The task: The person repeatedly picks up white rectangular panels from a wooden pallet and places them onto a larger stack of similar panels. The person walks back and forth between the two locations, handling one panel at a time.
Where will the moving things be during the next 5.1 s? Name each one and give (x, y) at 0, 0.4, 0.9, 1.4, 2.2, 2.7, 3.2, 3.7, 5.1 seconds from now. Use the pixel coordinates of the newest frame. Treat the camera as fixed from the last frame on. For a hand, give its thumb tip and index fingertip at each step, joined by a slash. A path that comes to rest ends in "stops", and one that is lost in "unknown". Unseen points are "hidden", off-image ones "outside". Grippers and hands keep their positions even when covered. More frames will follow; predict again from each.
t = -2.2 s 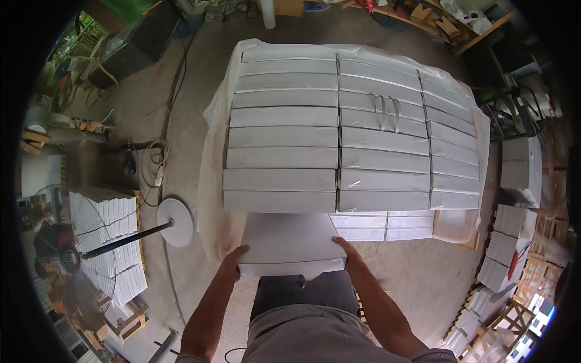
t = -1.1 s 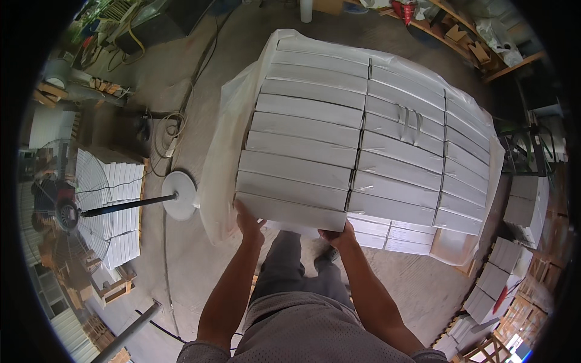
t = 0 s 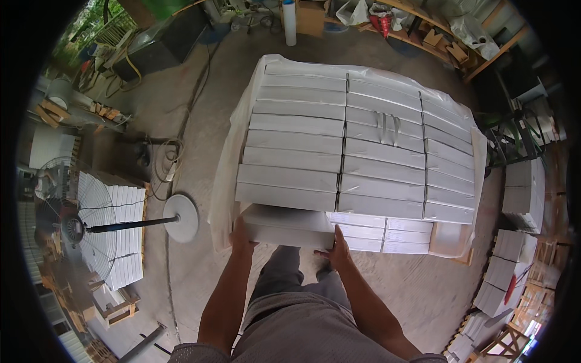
white square boxed panel: (289, 229) (286, 235) (285, 233) (287, 217) (280, 211) stops
left hand: (242, 215)/(244, 222) (245, 234)/(244, 238) (241, 224)/(238, 226) (235, 201)/(248, 205) (235, 206)/(251, 213) (232, 204)/(246, 214) (250, 226)/(250, 230) (275, 233)/(270, 234) (385, 318)/(380, 310)
right hand: (338, 229)/(325, 230) (326, 236)/(320, 238) (326, 231)/(320, 233) (338, 216)/(323, 216) (365, 268)/(361, 274) (369, 276)/(362, 278) (348, 320)/(344, 319) (324, 340)/(317, 336) outside

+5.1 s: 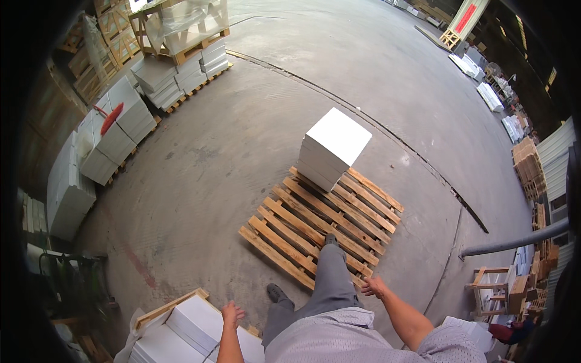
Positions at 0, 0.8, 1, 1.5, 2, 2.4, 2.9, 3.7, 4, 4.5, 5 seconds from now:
white square boxed panel: (338, 137) (339, 139) (337, 141) (338, 160) (328, 198) (308, 281) (261, 337) outside outside outside outside
left hand: (233, 301)/(236, 303) (334, 158)/(332, 169) (336, 158)/(334, 171) (323, 170)/(319, 182) (311, 214)/(316, 226) (300, 308)/(312, 304) (278, 360)/(291, 350) outside outside outside outside
right hand: (365, 278)/(364, 281) (365, 134)/(372, 133) (361, 133)/(368, 133) (361, 155)/(362, 162) (350, 178)/(355, 185) (309, 248)/(319, 246) (238, 320)/(246, 308) (209, 362)/(215, 351) outside/(215, 355) outside (192, 359)/(204, 359)

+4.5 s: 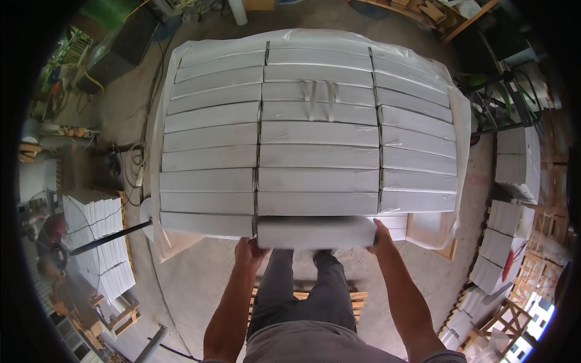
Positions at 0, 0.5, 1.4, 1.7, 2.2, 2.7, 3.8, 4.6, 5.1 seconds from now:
white square boxed panel: (316, 232) (314, 220) (312, 215) stops
left hand: (250, 232)/(258, 227) (255, 231)/(264, 228) (296, 215)/(284, 203) (297, 208)/(282, 192) (297, 204)/(280, 186) (319, 277)/(324, 266) (367, 321)/(364, 316) outside outside
right hand: (373, 216)/(360, 220) (374, 220)/(358, 225) (373, 291)/(367, 293) (376, 296)/(368, 298) (353, 317)/(345, 316) (300, 345)/(294, 340) (274, 361)/(270, 354) outside outside

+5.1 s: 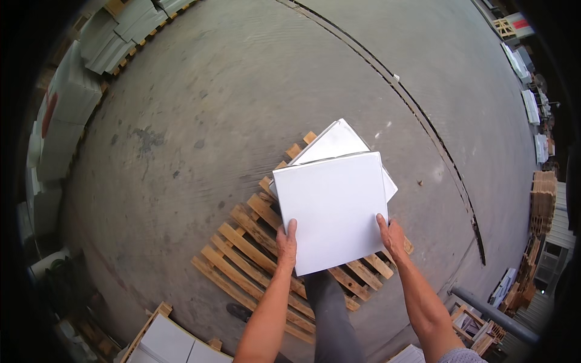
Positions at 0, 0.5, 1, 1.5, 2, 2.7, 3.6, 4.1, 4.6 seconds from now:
white square boxed panel: (331, 211) (330, 227) (277, 332) outside outside (162, 361) outside outside outside
left hand: (293, 221)/(295, 224) (292, 218)/(286, 224) (247, 334)/(259, 332) outside outside outside outside outside outside
right hand: (379, 214)/(387, 219) (378, 223)/(366, 223) (284, 320)/(305, 315) outside outside/(157, 362) (130, 353)/(139, 354) outside outside outside

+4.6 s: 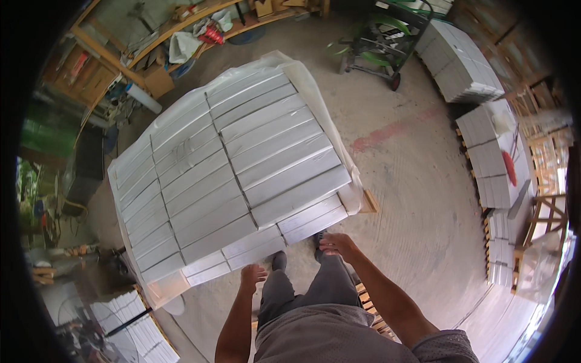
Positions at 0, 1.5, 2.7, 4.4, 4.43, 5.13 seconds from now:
white square boxed panel: outside outside outside outside outside (354, 349)
left hand: (256, 265)/(260, 267) (343, 287)/(338, 285) (376, 360)/(369, 356) (395, 355)/(385, 352) (398, 354)/(388, 350) (317, 282)/(310, 285)
right hand: (332, 235)/(326, 238) outside/(310, 361) outside unknown

